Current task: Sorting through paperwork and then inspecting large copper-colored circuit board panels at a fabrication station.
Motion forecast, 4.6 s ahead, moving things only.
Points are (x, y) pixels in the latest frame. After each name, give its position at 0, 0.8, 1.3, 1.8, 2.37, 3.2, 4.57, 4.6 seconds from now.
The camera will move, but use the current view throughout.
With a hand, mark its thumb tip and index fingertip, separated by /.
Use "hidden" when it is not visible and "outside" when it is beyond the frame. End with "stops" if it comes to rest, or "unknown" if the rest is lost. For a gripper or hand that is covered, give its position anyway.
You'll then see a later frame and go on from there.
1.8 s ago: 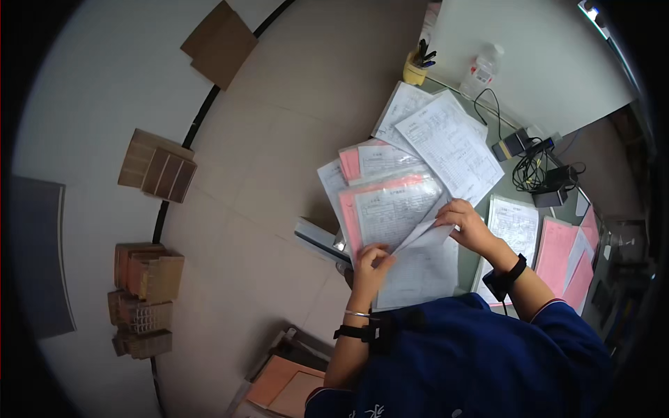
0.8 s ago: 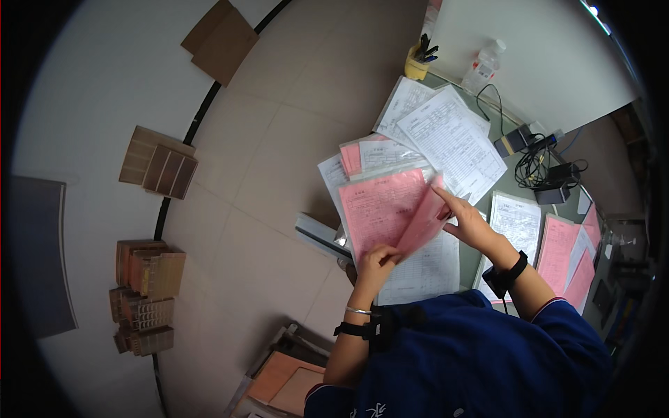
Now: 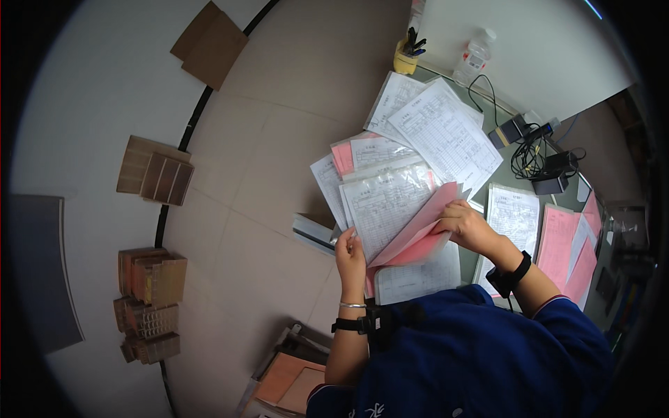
left hand: (362, 238)/(361, 231) (376, 241)/(375, 234) (396, 255)/(399, 254) (365, 241)/(357, 230) (368, 233)/(365, 224) (372, 229)/(358, 219) (387, 237)/(385, 235) (387, 235)/(385, 232)
right hand: (446, 236)/(440, 232) (445, 225)/(441, 220) (446, 220)/(443, 215) (442, 228)/(433, 219) (445, 227)/(436, 225) (444, 224)/(434, 221) (440, 215)/(436, 199) (442, 214)/(438, 200)

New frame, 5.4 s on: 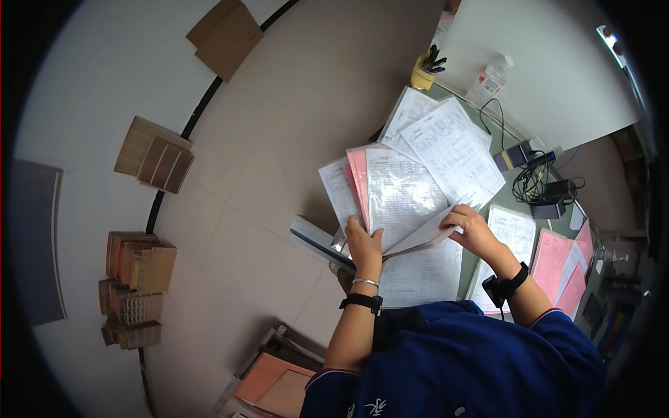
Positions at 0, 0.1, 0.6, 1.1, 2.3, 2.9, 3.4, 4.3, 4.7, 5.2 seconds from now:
thick stack of sleeved white and pink forms: (406, 229) (404, 230) (393, 239) stops
left hand: (380, 228)/(360, 220) (382, 235)/(370, 233) (359, 250)/(342, 238) (378, 247)/(375, 247) (358, 234)/(344, 222) (372, 241)/(371, 235) (361, 231)/(348, 223) (369, 239)/(369, 232) (360, 231)/(349, 228) (361, 241)/(356, 235)
right hand: (448, 233)/(446, 228) (448, 234)/(445, 228) (434, 235)/(427, 231) (436, 230)/(432, 225) (436, 242)/(430, 238) (435, 234)/(426, 221) (437, 236)/(430, 230) stops

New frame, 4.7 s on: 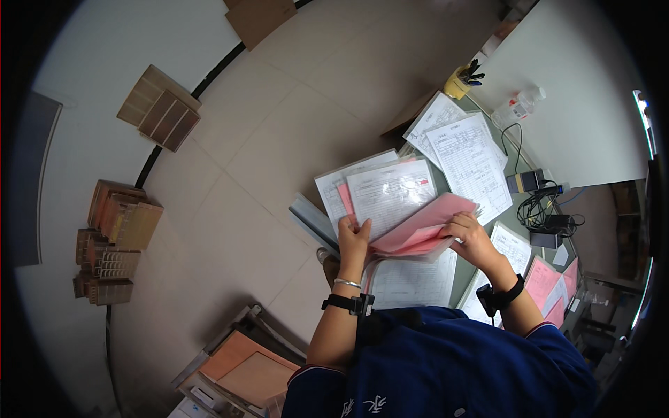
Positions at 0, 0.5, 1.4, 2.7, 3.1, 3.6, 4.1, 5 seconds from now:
thick stack of sleeved white and pink forms: (399, 235) (399, 237) (399, 241) (441, 281) (423, 245) (408, 230) (423, 249) (431, 257)
left hand: (367, 222)/(355, 217) (369, 232)/(365, 224) (332, 228)/(319, 220) (388, 255)/(387, 247) (390, 256)/(389, 253) (319, 318)/(322, 311) (251, 375)/(253, 369) (372, 348)/(377, 341)
right hand: (449, 243)/(446, 236) (451, 240)/(444, 233) (452, 245)/(448, 239) (464, 263)/(462, 238) (455, 251)/(454, 239) (442, 221)/(451, 210) (411, 304)/(412, 288) (459, 353)/(467, 343)

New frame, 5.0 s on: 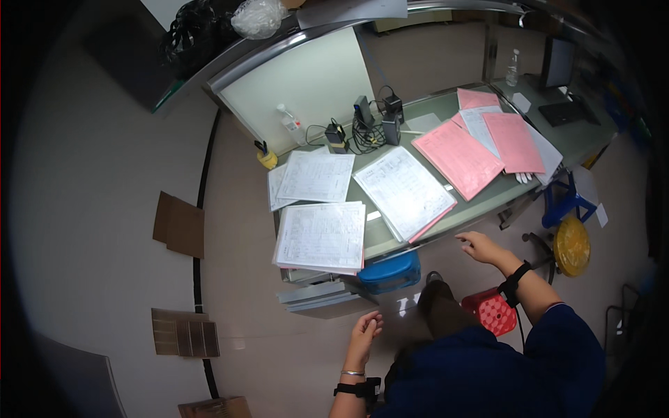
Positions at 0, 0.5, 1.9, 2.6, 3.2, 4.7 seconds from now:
thick stack of sleeved white and pink forms: (321, 237) (320, 234) (301, 241) stops
stack of sleeved white forms: (405, 193) (406, 195) (391, 213) (379, 215) (358, 222) (349, 221)
sleeved pink forms: (458, 159) (458, 159) (458, 159) (458, 159) (457, 154) (430, 199)
left hand: (373, 320)/(377, 314) (348, 269)/(343, 275) (335, 261)/(325, 249) (348, 207)/(336, 196) (343, 237)/(340, 237) (388, 231)/(383, 212)
right hand: (463, 250)/(457, 238) (431, 223)/(422, 216) (410, 219)/(427, 194) (411, 210)/(406, 200) (449, 194)/(455, 180) (487, 186)/(490, 186)

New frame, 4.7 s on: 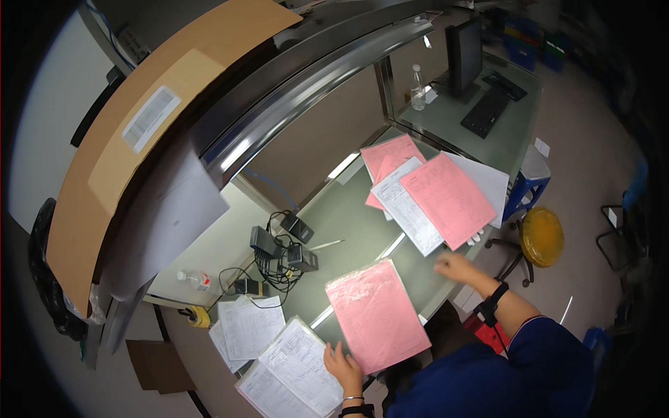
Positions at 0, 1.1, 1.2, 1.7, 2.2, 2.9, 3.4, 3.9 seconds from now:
sleeved pink forms: (377, 317) (358, 335) (356, 335) (358, 336) (347, 316) stops
bundle of pink and white forms: (444, 200) (427, 227) (428, 218) (408, 191) (436, 266) (421, 274) (394, 270) (391, 269)
roll of clear tape: hidden (410, 168) (410, 168) (410, 168) (410, 168) (410, 168) (410, 168) (388, 179)
left hand: (348, 358)/(335, 345) (353, 360)/(344, 364) (352, 361)/(344, 365) (351, 363)/(343, 367) (403, 271)/(396, 261) (397, 298)/(389, 292) (382, 292)/(378, 296) (385, 309)/(382, 312)
right hand: (436, 267)/(438, 260) (443, 216)/(438, 204) (440, 207)/(432, 191) (425, 181)/(422, 176) (436, 227)/(433, 226) (433, 238)/(428, 238) (411, 231)/(398, 218) (395, 190)/(393, 187)

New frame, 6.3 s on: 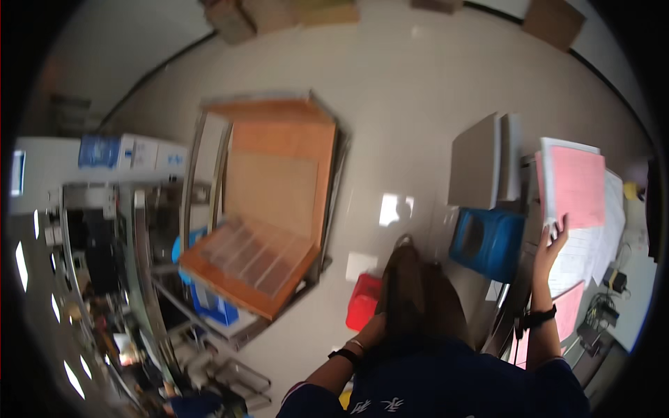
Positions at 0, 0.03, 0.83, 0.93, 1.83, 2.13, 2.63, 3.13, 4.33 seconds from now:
stack of circuit board panels: (476, 164) (476, 164) (461, 164) (462, 163) (476, 174) (447, 190) (389, 226) (393, 227) (396, 233)
left hand: (392, 324)/(388, 327) (392, 327)/(389, 330) (371, 287)/(369, 282) (376, 276)/(375, 272) (342, 232)/(343, 226) (341, 245)/(342, 238) (397, 245)/(395, 224) (407, 240)/(400, 216) (403, 241)/(391, 216)
right hand: (545, 231)/(561, 219) (530, 237)/(547, 220) (503, 196)/(510, 182) (501, 194)/(513, 184) (487, 186)/(496, 189) (449, 205)/(456, 205) (405, 251)/(412, 247) (408, 250)/(412, 237) (410, 248)/(412, 236)

